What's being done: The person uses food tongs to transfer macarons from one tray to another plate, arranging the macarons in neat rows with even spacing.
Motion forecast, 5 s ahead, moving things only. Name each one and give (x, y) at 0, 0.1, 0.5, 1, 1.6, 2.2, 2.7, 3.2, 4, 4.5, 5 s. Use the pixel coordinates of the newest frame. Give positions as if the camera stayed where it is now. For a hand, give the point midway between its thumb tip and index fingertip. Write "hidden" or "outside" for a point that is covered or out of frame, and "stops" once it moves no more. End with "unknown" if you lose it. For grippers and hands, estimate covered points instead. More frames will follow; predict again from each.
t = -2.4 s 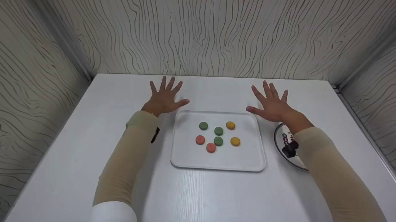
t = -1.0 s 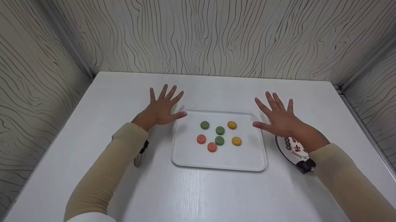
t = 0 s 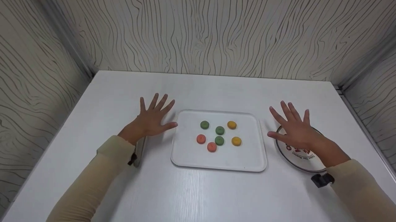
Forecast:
metal food tongs: (140, 149) (140, 149) (140, 149) (140, 149) (140, 149) (140, 149) (140, 149) (140, 149) (139, 137) (135, 136) (134, 134)
right hand: (274, 126) (276, 127) (282, 131) (292, 136) (303, 142) (310, 147) (311, 151) (314, 155) (316, 158) stops

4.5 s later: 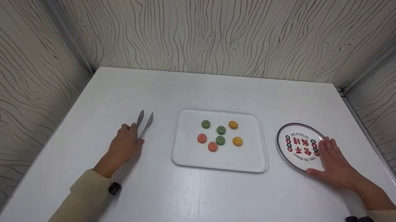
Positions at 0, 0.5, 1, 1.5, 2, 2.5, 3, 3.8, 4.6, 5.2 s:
metal food tongs: (139, 135) (137, 134) (134, 128) (133, 125) (136, 123) (140, 123) (143, 124) (149, 127) (158, 127) (166, 129)
left hand: (144, 137) (141, 138) (138, 133) (139, 130) (145, 128) (150, 130) (153, 131) (160, 134) (169, 136) (176, 137)

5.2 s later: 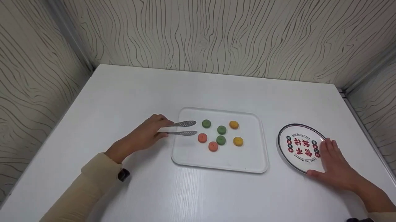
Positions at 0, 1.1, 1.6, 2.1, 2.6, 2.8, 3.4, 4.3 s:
metal food tongs: (166, 128) (176, 132) stops
left hand: (176, 136) (185, 140) stops

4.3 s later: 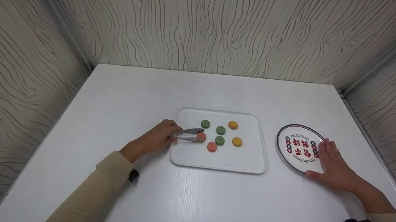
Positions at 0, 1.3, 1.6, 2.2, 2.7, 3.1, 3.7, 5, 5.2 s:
metal food tongs: (176, 134) (179, 132) (180, 130) (183, 128) (187, 126) (191, 125) (197, 123) (214, 122) (217, 122)
pink macaron: (201, 137) (204, 135) (205, 133) (209, 131) (212, 129) (217, 128) (222, 127) (239, 127) (242, 127)
left hand: (185, 141) (188, 139) (189, 138) (192, 135) (195, 133) (200, 132) (205, 130) (221, 130) (224, 129)

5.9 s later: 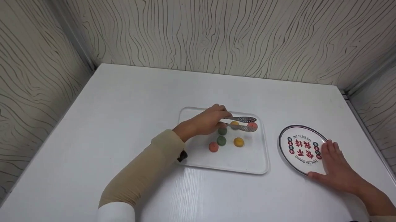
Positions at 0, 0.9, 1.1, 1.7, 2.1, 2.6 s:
metal food tongs: (228, 121) (238, 121) (241, 122) (247, 122) (251, 122) (256, 123)
pink macaron: (252, 126) (263, 127) (266, 127) (273, 128) (276, 128) (281, 128)
left hand: (234, 128) (245, 129) (247, 129) (254, 129) (258, 129) (263, 130)

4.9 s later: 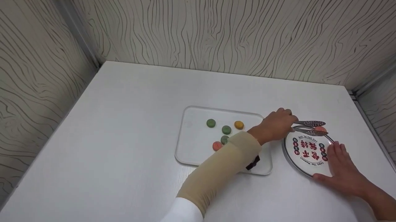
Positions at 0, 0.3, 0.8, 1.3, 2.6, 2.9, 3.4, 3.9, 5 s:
metal food tongs: (297, 125) (298, 128) (303, 132) (306, 136) (306, 140) (306, 140) (307, 140) (308, 137) (306, 133)
pink macaron: (321, 131) (321, 133) (325, 138) (327, 142) (322, 145) stops
left hand: (299, 133) (301, 135) (304, 139) (305, 143) (306, 147) (305, 147) (306, 145) (307, 143) (307, 141)

